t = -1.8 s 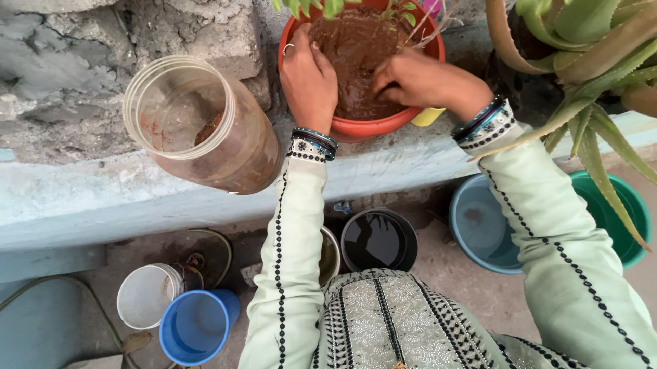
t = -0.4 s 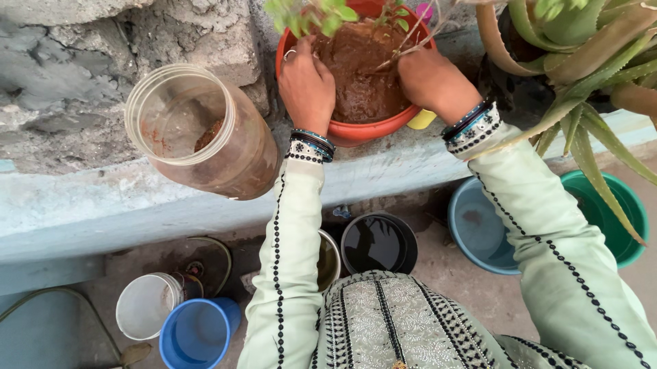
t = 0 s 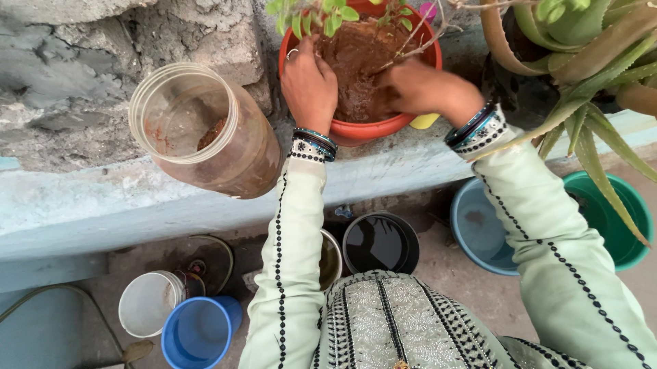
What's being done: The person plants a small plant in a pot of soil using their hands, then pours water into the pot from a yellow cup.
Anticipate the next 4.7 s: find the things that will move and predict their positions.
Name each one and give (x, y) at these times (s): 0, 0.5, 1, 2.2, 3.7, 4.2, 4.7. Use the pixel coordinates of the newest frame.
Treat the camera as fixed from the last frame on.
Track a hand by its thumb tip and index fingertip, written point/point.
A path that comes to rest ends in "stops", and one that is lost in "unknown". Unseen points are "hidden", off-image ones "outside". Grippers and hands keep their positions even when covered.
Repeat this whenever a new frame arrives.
left hand: (315, 58)/(314, 36) (297, 62)/(300, 26) (290, 64)/(287, 23) (284, 64)/(268, 25) stops
right hand: (395, 102)/(386, 93) (356, 107)/(360, 107) (335, 85)/(343, 89) (319, 59)/(297, 39) (322, 91)/(316, 82) (315, 90)/(304, 71) (313, 80)/(299, 47)

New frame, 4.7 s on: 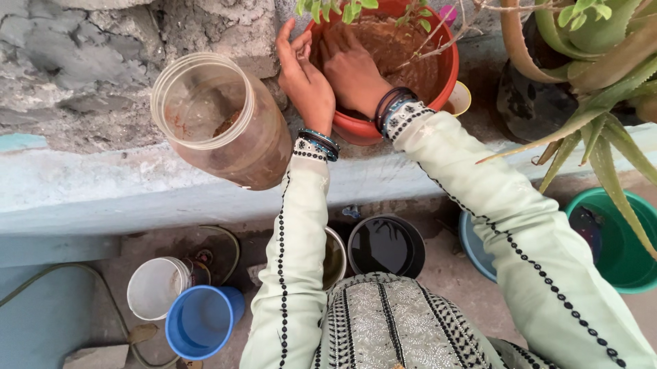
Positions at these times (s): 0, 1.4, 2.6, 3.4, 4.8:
left hand: (300, 59)/(289, 20) (311, 62)/(309, 17) (361, 72)/(378, 50) (355, 76)/(377, 41) (356, 71)/(381, 49)
right hand: (327, 76)/(316, 42) (368, 110)/(362, 109) (411, 87)/(407, 70) (411, 73)/(409, 68) (408, 67)/(402, 52)

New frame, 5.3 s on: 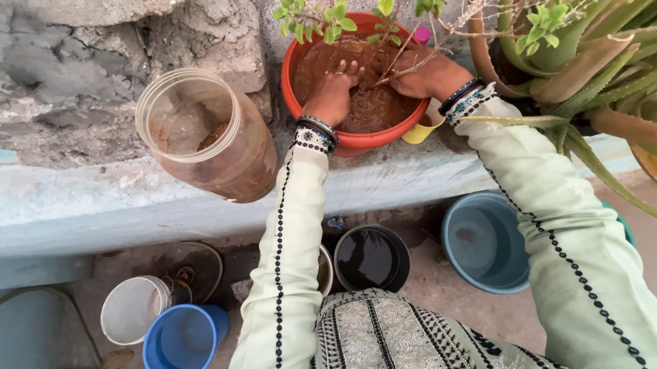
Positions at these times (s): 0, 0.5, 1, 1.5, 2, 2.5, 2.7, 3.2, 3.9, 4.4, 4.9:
left hand: (336, 90)/(363, 69) (336, 94)/(358, 82) (341, 94)/(361, 83) (339, 92)/(358, 79) (324, 82)/(330, 61) (326, 85)/(327, 56) (326, 84)/(327, 56) (326, 79)/(329, 55) (323, 74)/(329, 61) (318, 75)/(326, 55) (308, 69)/(322, 49)
right hand: (390, 77)/(370, 61) (389, 68)/(378, 58) (375, 60)/(353, 42) (368, 73)/(339, 56) (372, 64)/(349, 48) (371, 67)/(348, 48) (374, 65)/(353, 47) (388, 69)/(371, 52) (394, 114)/(396, 112) (386, 109)/(381, 110) (364, 98)/(369, 98)

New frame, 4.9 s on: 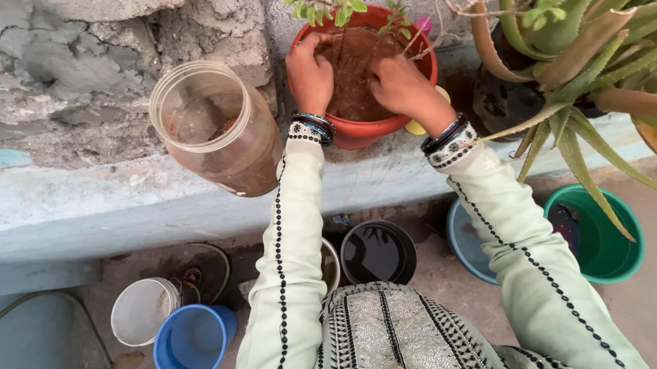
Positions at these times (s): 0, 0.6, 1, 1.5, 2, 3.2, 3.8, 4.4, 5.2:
left hand: (313, 59)/(326, 38) (304, 54)/(311, 34) (302, 50)/(309, 34) (295, 42)/(308, 33) (295, 42)/(308, 34) stops
right hand: (369, 85)/(373, 85) (336, 88)/(342, 87) (332, 82)/(332, 85) (325, 62)/(310, 48) (329, 101)/(328, 100) (344, 89)/(338, 91) (339, 93)/(337, 94) (336, 96)/(328, 90) (362, 94)/(346, 90)

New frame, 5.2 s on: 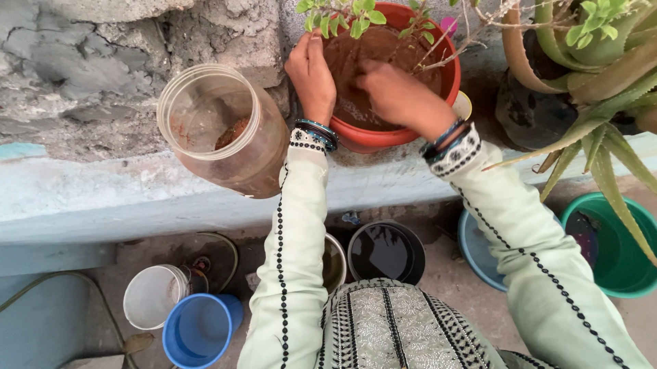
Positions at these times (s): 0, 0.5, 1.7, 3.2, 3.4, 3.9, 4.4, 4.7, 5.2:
left hand: (313, 36)/(320, 31) (314, 38)/(320, 33) (320, 47)/(323, 36) (315, 51)/(326, 33) stops
right hand: (376, 95)/(359, 90) (359, 90)/(338, 79) (367, 109)/(345, 77) (366, 101)/(351, 72) (362, 99)/(347, 65) (363, 98)/(343, 65) (359, 99)/(337, 73) (359, 102)/(343, 84) (361, 90)/(340, 59)

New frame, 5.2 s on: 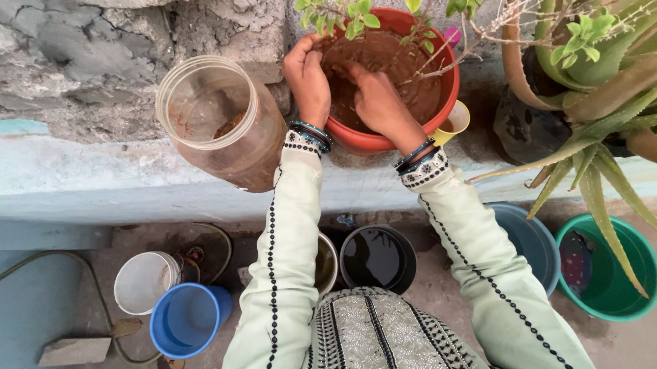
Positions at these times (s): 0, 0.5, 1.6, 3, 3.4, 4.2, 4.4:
right hand: (361, 92)/(342, 60) (361, 86)/(342, 63) (353, 87)/(341, 77) (346, 79)/(335, 59) (351, 66)/(345, 51) (354, 80)/(333, 57) (342, 97)/(332, 85)

